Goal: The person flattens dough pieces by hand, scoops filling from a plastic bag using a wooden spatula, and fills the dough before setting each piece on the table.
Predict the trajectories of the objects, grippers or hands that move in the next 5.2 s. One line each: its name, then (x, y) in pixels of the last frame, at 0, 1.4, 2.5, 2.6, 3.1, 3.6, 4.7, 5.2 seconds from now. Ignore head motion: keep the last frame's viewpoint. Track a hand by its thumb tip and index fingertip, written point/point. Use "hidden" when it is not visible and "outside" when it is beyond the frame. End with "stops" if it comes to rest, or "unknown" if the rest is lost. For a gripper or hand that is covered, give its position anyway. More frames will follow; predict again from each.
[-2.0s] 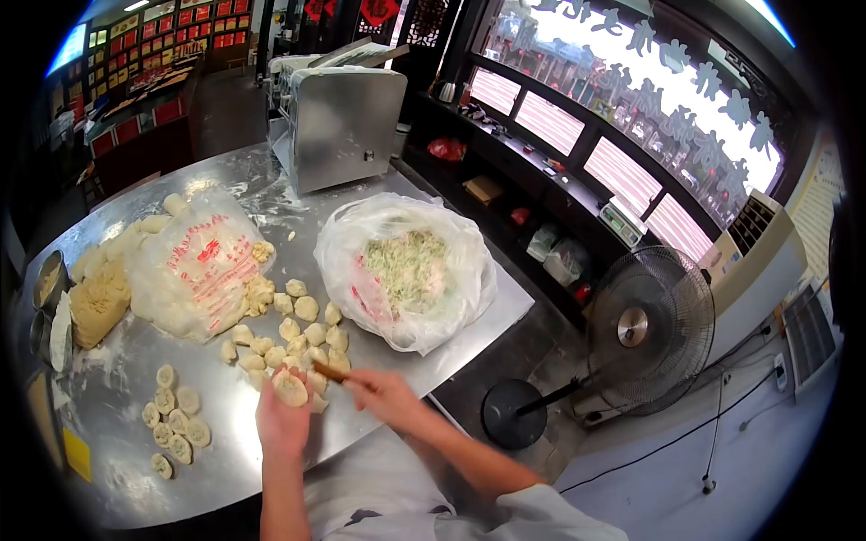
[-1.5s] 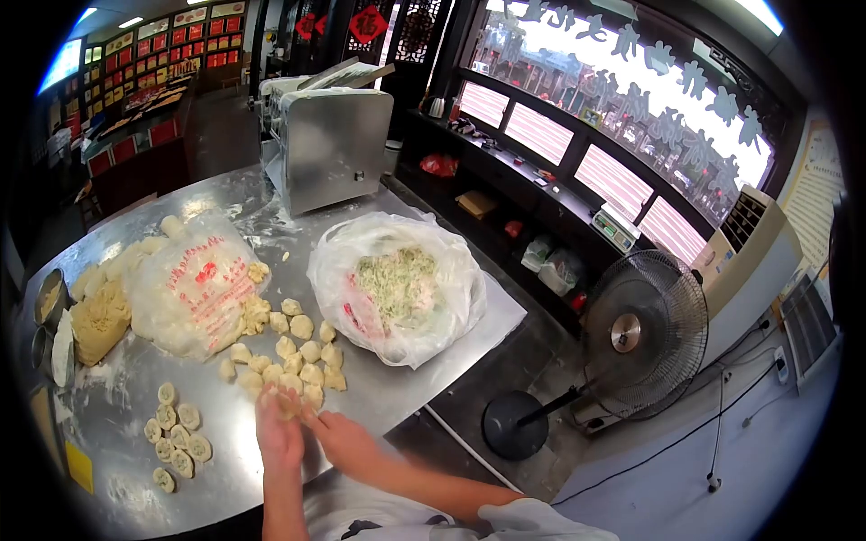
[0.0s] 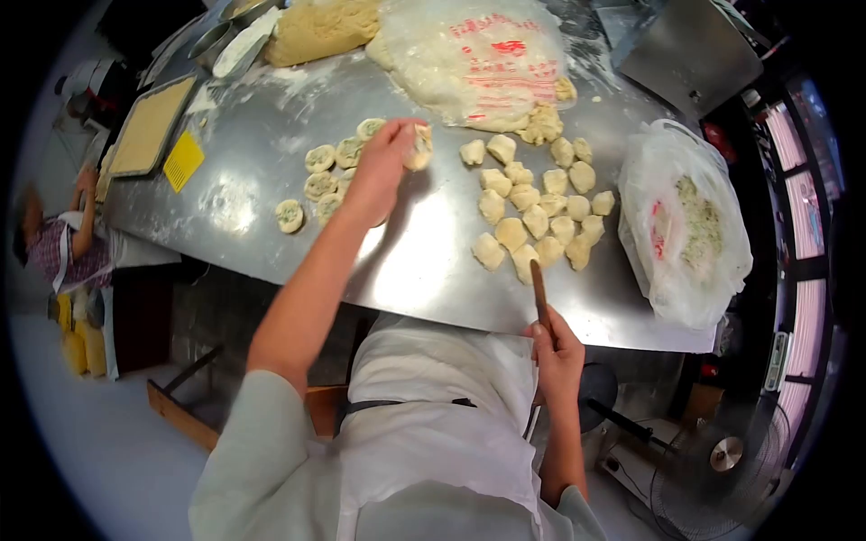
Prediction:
wooden spatula: (540, 295) (535, 296) (622, 292) (643, 285) (727, 242) (709, 202) (689, 227) (687, 229)
dough piece: (418, 146) (401, 138) stops
dough piece: (472, 151) hidden (486, 262) (508, 276) (558, 314) (560, 326) (549, 323) (552, 320)
left hand: (410, 128)/(426, 129) (476, 247)/(468, 198) (487, 263)/(495, 245) (515, 286)/(520, 262) (566, 306)/(571, 299) (563, 318)/(570, 320) (554, 318)/(558, 314) (555, 317)/(558, 314)
right hand: (536, 328)/(540, 303) (539, 329)/(543, 301) (619, 327)/(624, 297) (642, 324)/(648, 296) (733, 263)/(734, 267) (716, 219)/(715, 213) (694, 232)/(693, 237) (694, 237)/(693, 244)

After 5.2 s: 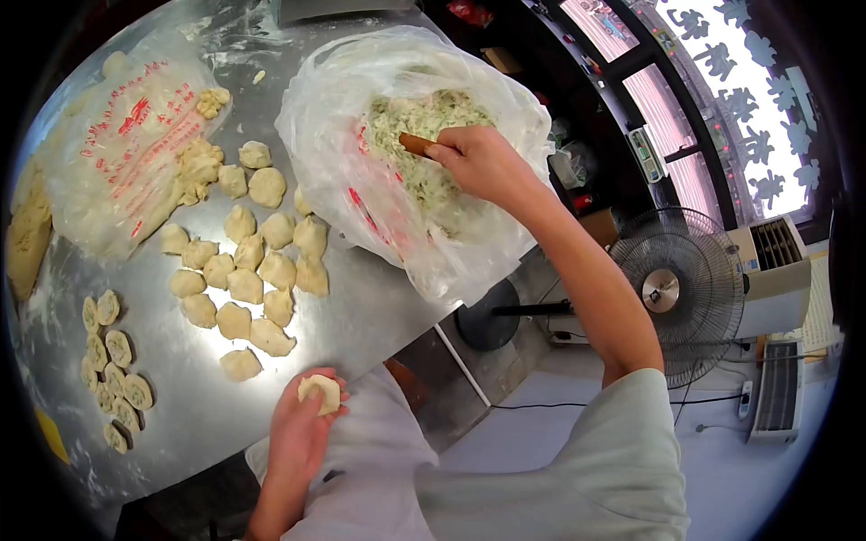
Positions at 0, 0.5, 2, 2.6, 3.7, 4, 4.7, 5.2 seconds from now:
wooden spatula: (422, 147) (418, 158) (313, 352) (246, 408) (312, 402) (304, 400) (289, 409) (276, 402)
dough piece: (319, 394) (314, 386) (259, 335) (223, 355) (135, 329) stops
dough piece: (199, 310) (199, 310) (199, 310) (199, 310) (199, 310) (201, 308) (192, 392) (190, 397)
left hand: (318, 390)/(327, 373) (305, 380)/(317, 363) (199, 359)/(234, 323) (184, 383)/(192, 352) (182, 398)/(189, 385) (214, 319)/(189, 301) (197, 406)/(174, 384) (217, 380)/(181, 347)
right hand: (436, 152)/(444, 158) (434, 161)/(443, 176) (329, 373)/(317, 357) (291, 427)/(251, 406) (335, 427)/(315, 403) (338, 422)/(321, 397) (324, 430)/(301, 406) (319, 429)/(295, 400)

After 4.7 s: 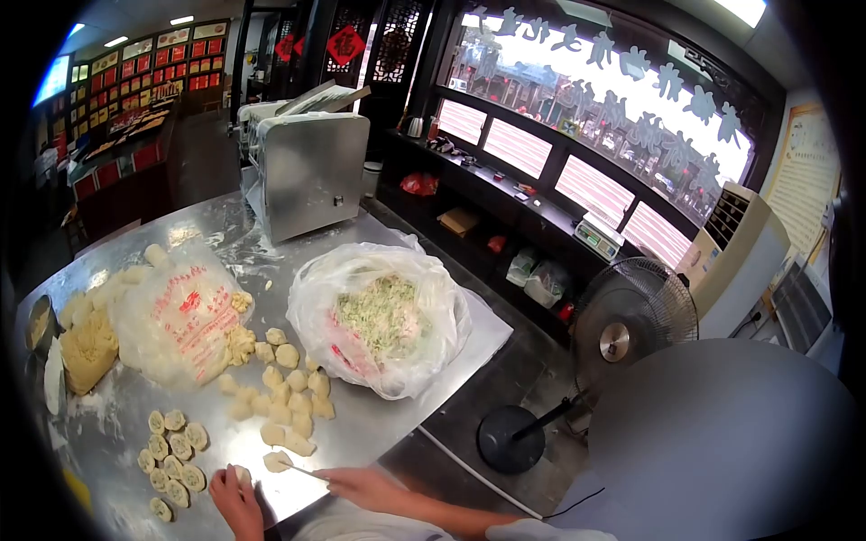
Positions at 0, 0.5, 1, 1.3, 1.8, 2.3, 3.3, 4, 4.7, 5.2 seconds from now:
wooden spatula: (309, 472) (300, 467) (381, 378) (432, 339) (420, 332) (400, 326) (498, 332) (403, 350) (407, 357) (401, 347)
dough piece: (240, 476) (238, 479) (236, 481) (265, 466) (306, 465) (309, 470) (327, 470) (334, 464) (328, 458) (324, 451)
left hand: (242, 485)/(227, 468) (260, 467)/(235, 443) (235, 482)/(230, 477) (260, 466)/(262, 451) (304, 462)/(310, 452) (306, 464)/(313, 455) (325, 465)/(331, 456) (332, 458)/(337, 449) (325, 451)/(331, 443) (322, 446)/(326, 435)
right hand: (333, 488)/(317, 470) (329, 486)/(313, 468) (405, 400)/(395, 390) (444, 344)/(445, 352) (429, 336)/(437, 343) (411, 347)/(409, 327) (500, 348)/(498, 351) (420, 355)/(425, 356) (416, 357)/(426, 362) (407, 347)/(410, 361)

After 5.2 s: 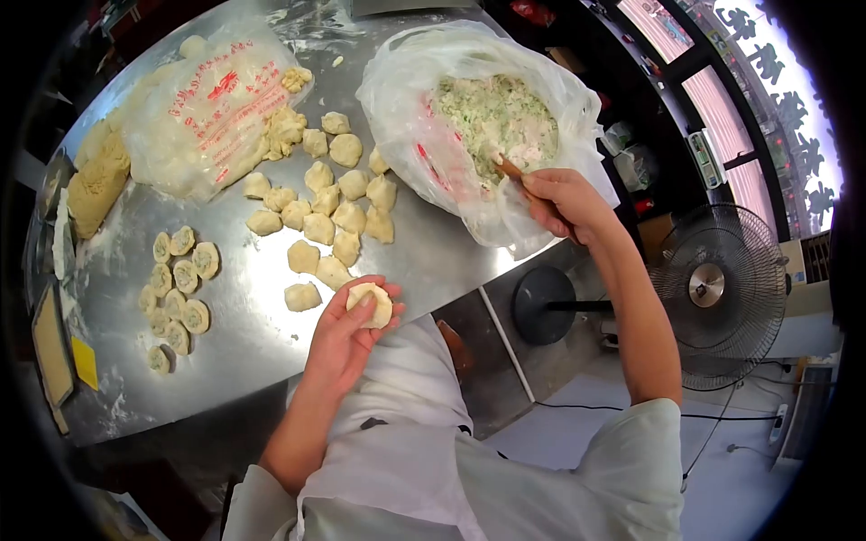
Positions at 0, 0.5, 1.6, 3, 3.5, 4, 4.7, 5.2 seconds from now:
wooden spatula: (518, 176) (429, 219) (293, 307) (309, 311) (329, 334) (365, 348) (365, 331) (372, 300)
dough piece: (369, 304) (357, 232) (244, 293) (123, 343) (137, 334) stops
dough piece: (256, 185) (256, 185) (256, 185) (256, 185) (256, 185) (256, 185) (256, 185) (254, 251)
left hand: (369, 298)/(379, 279) (330, 219)/(360, 200) (223, 291)/(235, 261) (114, 342)/(116, 326) (153, 313)/(140, 297) (270, 178)/(264, 169) (214, 309)/(194, 281) (284, 313)/(262, 277)
right hand: (527, 179)/(524, 199) (456, 250)/(449, 224) (312, 340)/(299, 310) (329, 338)/(319, 314) (345, 358)/(333, 337) (379, 378)/(372, 366) (377, 361)/(368, 335) (394, 331)/(383, 300)

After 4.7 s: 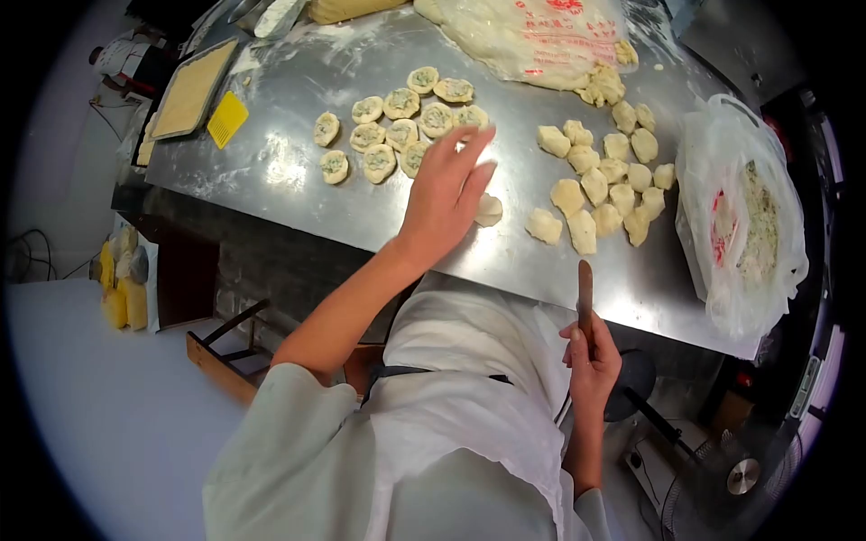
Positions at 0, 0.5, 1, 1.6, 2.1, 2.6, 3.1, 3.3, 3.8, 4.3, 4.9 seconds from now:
wooden spatula: (585, 300) (631, 285) (775, 265) (747, 277) (742, 275) (751, 261) (628, 254) (642, 262) (573, 240) (541, 263) (598, 293)
dough piece: (487, 210) (500, 213) (512, 216) (592, 278) (593, 281) (675, 239) (620, 206) (598, 203) (555, 200) (362, 188) (349, 199)
left hand: (492, 172)/(490, 132) (519, 227)/(525, 182) (499, 205)/(492, 201) (591, 270)/(600, 260) (591, 266)/(601, 260) (661, 200)/(683, 218) (614, 188)/(623, 180) (593, 186)/(604, 174) (530, 177)/(562, 174) (343, 177)/(365, 166) (535, 231)/(536, 197)
right hand: (575, 332)/(583, 305) (625, 322)/(638, 292) (779, 289)/(779, 288) (754, 288)/(753, 301) (746, 284)/(738, 298) (750, 285)/(740, 278) (631, 309)/(646, 265) (632, 303)/(639, 274) (582, 294)/(591, 252) (544, 287)/(533, 290) (595, 317)/(584, 312)

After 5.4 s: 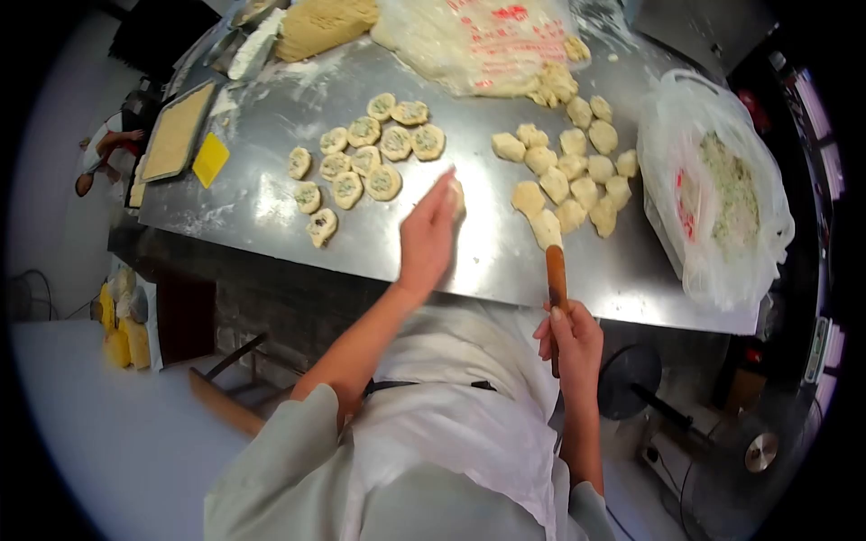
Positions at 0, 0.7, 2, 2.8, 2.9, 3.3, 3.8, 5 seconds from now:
wooden spatula: (556, 287) (558, 278) (745, 195) (724, 232) (731, 234) (650, 223) (549, 239) (532, 267)
dough piece: (456, 199) hidden (565, 263) (563, 256) (565, 255) (598, 209) (488, 194) (346, 222)
left hand: (451, 197)/(452, 176) (495, 228)/(481, 174) (579, 256)/(586, 242) (569, 240)/(585, 232) (562, 232)/(583, 232) (572, 174)/(609, 181) (484, 184)/(496, 167) (453, 237)/(441, 206)
right hand: (557, 310)/(546, 309) (557, 307)/(548, 304) (758, 215)/(755, 214) (732, 239)/(732, 254) (737, 243)/(731, 264) (653, 258)/(662, 232) (551, 269)/(543, 253) (541, 281)/(522, 292)

